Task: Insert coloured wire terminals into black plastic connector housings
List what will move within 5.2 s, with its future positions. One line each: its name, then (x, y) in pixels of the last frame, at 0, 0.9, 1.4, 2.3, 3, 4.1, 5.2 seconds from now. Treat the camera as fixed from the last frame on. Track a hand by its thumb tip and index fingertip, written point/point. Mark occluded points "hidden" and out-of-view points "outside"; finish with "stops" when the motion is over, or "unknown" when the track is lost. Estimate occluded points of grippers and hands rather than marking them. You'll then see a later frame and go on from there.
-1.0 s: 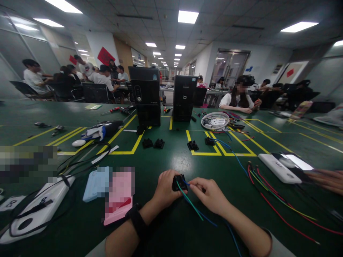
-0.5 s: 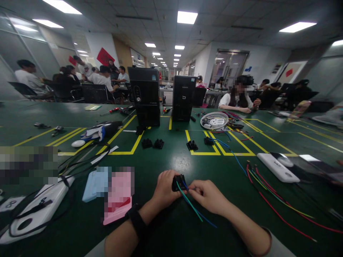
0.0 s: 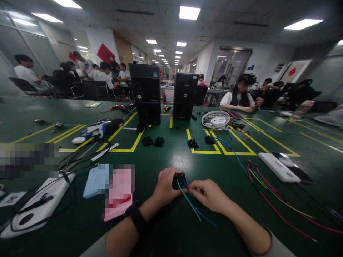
blue wire with terminal: (191, 188) (190, 188) (189, 182) (196, 187) stops
right hand: (192, 191)/(189, 193) (189, 191)/(188, 192) (191, 184)/(188, 186) (190, 186)/(186, 187) stops

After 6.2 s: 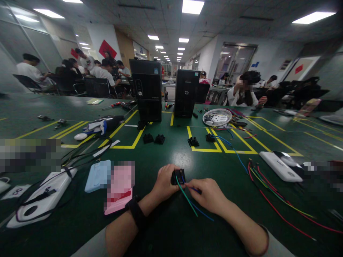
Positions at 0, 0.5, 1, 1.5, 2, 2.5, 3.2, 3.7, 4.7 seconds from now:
blue wire with terminal: (193, 188) (195, 180) (195, 186) (194, 188) (195, 181) (193, 189) (193, 185) (189, 186) (189, 189)
right hand: (191, 189)/(186, 190) (192, 181)/(187, 175) (191, 185)/(185, 183) (191, 187)/(186, 188) (192, 181)/(187, 179) (190, 188)/(186, 191) (191, 185)/(187, 185) (186, 191)/(183, 187) (186, 193)/(183, 190)

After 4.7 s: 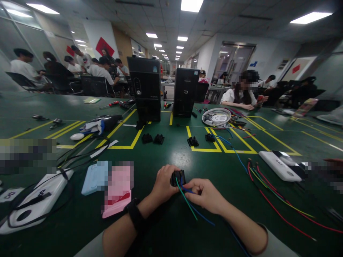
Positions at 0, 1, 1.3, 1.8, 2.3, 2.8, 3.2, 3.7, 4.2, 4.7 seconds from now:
blue wire with terminal: (190, 191) (189, 189) (195, 183) (196, 180) (191, 190) (196, 182) (192, 184) (191, 186) stops
right hand: (186, 195)/(184, 191) (188, 194)/(186, 190) (192, 184)/(189, 183) (195, 180)/(192, 179) (188, 192)/(186, 192) (195, 183)/(191, 183) (191, 186)/(188, 186) (189, 189)/(188, 192) (187, 187)/(191, 194) (188, 183)/(189, 195)

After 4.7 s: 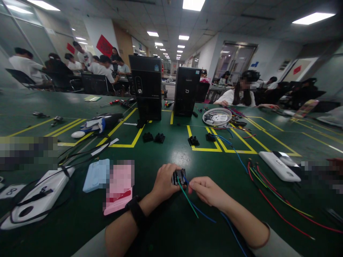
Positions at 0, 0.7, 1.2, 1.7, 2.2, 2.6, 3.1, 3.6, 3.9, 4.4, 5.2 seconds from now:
right hand: (189, 182)/(190, 194) (188, 186)/(189, 198) (188, 185)/(190, 197) (189, 182)/(191, 194) (188, 188)/(190, 200) (188, 189)/(192, 200) (190, 186)/(192, 198) (189, 185)/(192, 197) (189, 190)/(191, 202) stops

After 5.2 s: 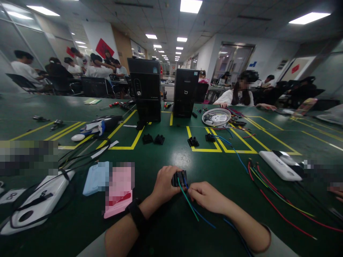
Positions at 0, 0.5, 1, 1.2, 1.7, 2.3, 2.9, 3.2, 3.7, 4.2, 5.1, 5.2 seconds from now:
blue wire with terminal: (188, 188) (189, 186) (190, 185) (189, 187) (190, 187) (189, 189) (190, 189) (193, 184) (192, 188) stops
right hand: (189, 191)/(193, 202) (189, 187)/(192, 198) (190, 187)/(195, 198) (189, 189)/(194, 199) (190, 190)/(196, 198) (190, 191)/(195, 199) (190, 191)/(195, 199) (192, 185)/(190, 188) (191, 190)/(190, 189) (191, 188)/(192, 191) (190, 190)/(188, 190) (191, 189)/(188, 188)

